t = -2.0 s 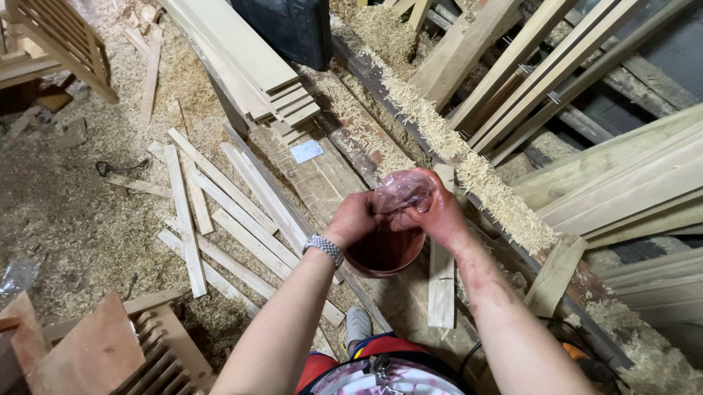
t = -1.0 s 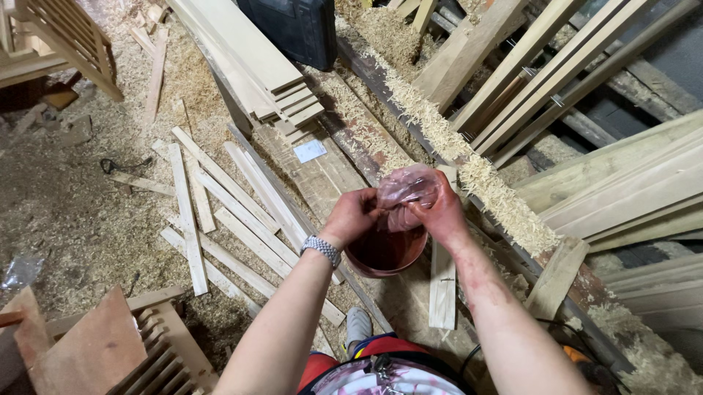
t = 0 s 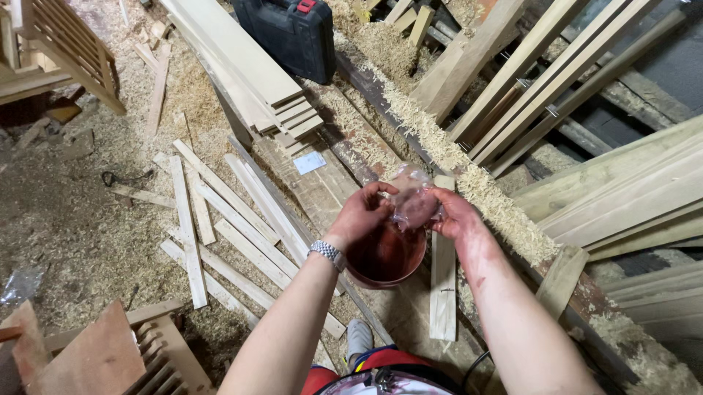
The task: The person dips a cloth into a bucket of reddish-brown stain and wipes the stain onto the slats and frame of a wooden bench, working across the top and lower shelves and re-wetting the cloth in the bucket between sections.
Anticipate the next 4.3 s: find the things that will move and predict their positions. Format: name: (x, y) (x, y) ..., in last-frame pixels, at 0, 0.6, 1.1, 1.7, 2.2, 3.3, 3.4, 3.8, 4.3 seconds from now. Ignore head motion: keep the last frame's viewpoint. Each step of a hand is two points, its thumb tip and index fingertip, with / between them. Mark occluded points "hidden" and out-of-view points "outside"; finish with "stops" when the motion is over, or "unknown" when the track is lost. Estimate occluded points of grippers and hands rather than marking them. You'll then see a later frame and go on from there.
clear plastic bag with red pigment: (411, 201) (394, 181) (361, 183) (360, 207) (346, 205) stops
left hand: (386, 212)/(391, 201) (378, 173)/(384, 168) (347, 169)/(353, 170) (348, 195)/(352, 189) (346, 215)/(350, 207) (367, 231)/(368, 218) (369, 229)/(371, 213) stops
right hand: (431, 190)/(427, 191) (408, 163)/(397, 168) (373, 168)/(369, 160) (379, 233)/(375, 229) (370, 283)/(370, 271) (380, 281)/(381, 276) (370, 282)/(370, 277) (390, 277)/(389, 271) (393, 270)/(397, 265)

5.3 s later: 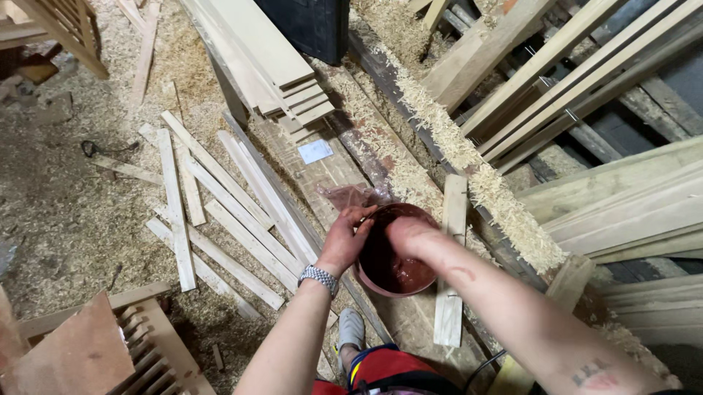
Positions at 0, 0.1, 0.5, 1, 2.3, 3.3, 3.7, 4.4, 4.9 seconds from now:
right hand: (400, 259)/(402, 247) (388, 265)/(389, 255) (383, 283)/(377, 272) (407, 262)/(389, 225) (389, 280)/(386, 278) (383, 262)/(380, 259) (377, 266)/(375, 262) (383, 270)/(382, 272) (394, 261)/(393, 259)

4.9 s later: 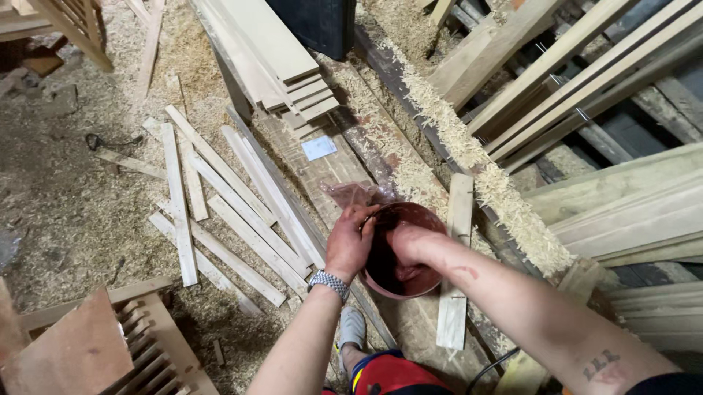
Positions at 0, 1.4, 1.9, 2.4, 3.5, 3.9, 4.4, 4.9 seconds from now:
reddish-brown stain-soaked cloth: hidden hidden hidden (412, 242) (395, 233) (393, 240) (394, 238) (388, 241)
left hand: (374, 220)/(378, 207) (371, 219)/(374, 205) (371, 221)/(376, 207) (396, 250)/(393, 204) (382, 224)/(387, 217) (383, 207)/(393, 211) (388, 215)/(378, 217) (370, 217)/(379, 213)
right hand: (397, 260)/(396, 258) (383, 248)/(383, 241) (376, 282)/(375, 275) (438, 251)/(410, 231) (407, 213)/(390, 213) (407, 219)/(386, 219) (401, 205)/(391, 210) (393, 216)/(399, 207)

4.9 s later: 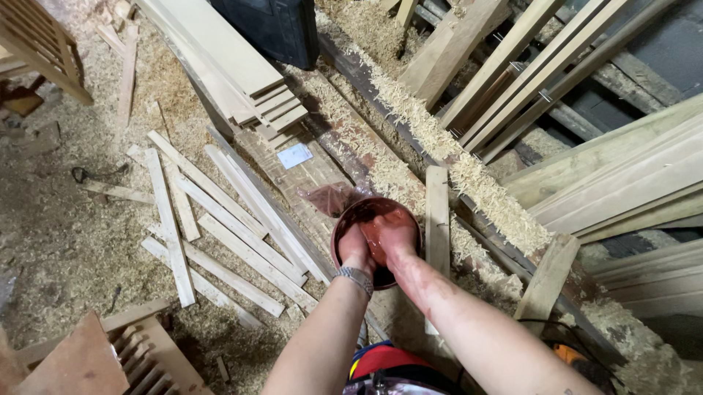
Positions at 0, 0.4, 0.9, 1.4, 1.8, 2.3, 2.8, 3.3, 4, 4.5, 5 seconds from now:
reddish-brown stain-soaked cloth: (373, 239) (376, 238) (378, 238) (393, 237) (385, 239) (384, 238) (384, 231) (377, 218) (375, 225) (398, 222) (409, 206)
left hand: (354, 217)/(364, 213) (359, 219)/(370, 211) (363, 219)/(380, 214) (364, 210)/(374, 214) (353, 212)/(366, 210) (373, 222)/(391, 219) (375, 211)/(394, 211) (386, 222)/(372, 196) (393, 231)/(371, 211) (366, 205)/(371, 196) (403, 197)/(399, 192)
right hand: (375, 214)/(380, 205) (370, 221)/(381, 208) (371, 227)/(381, 222) (406, 214)/(398, 203) (394, 215)/(399, 217) (377, 230)/(384, 223) (385, 224)/(392, 217) (391, 215)/(386, 211) (389, 202)/(383, 198) (422, 204)/(414, 192) (419, 183)/(408, 184)

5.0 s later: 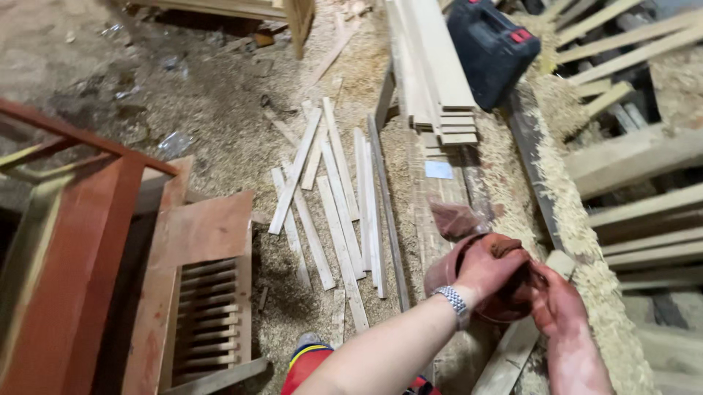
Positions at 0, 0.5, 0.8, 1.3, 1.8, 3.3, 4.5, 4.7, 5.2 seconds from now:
reddish-brown stain-soaked cloth: (514, 269) (526, 253) (442, 216) (283, 198) (186, 198) outside (164, 243) (177, 182) (182, 319)
left hand: (519, 255)/(516, 250) (537, 238)/(521, 223) (436, 193)/(431, 182) (265, 176)/(264, 167) (166, 199)/(157, 186) (98, 392)/(97, 385) (117, 370)/(120, 360) (116, 361)/(121, 352) (106, 374)/(109, 365)
right hand: (535, 256)/(521, 251) (545, 234)/(527, 223) (454, 189)/(440, 188) (274, 171)/(271, 175) (174, 176)/(169, 185) outside/(121, 392) (172, 249)/(185, 222) (181, 184)/(174, 153) (175, 339)/(199, 301)

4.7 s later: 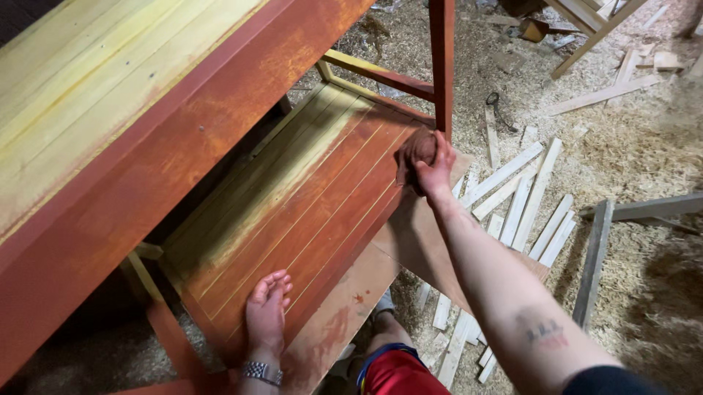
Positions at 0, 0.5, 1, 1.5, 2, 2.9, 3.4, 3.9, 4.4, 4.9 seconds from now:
reddish-brown stain-soaked cloth: (415, 156) (337, 281) (351, 228) (317, 230) (296, 256) (269, 269) (291, 233) (332, 177) (345, 187) (338, 201)
left hand: (279, 283)/(282, 275) (268, 289)/(271, 280) (272, 285)/(274, 273) (276, 316)/(280, 305) (278, 325)/(277, 316) (296, 332)/(295, 324) (280, 314)/(279, 304) (272, 303)/(276, 287) (275, 294)/(291, 278) (274, 308)/(288, 291)
right hand: (418, 161)/(437, 128) (324, 295)/(357, 275) (354, 231)/(366, 211) (318, 245)/(307, 226) (310, 269)/(296, 261) (285, 277)/(272, 274) (298, 238)/(295, 218) (343, 181)/(333, 178) (357, 157)/(355, 155) (327, 202)/(328, 178)

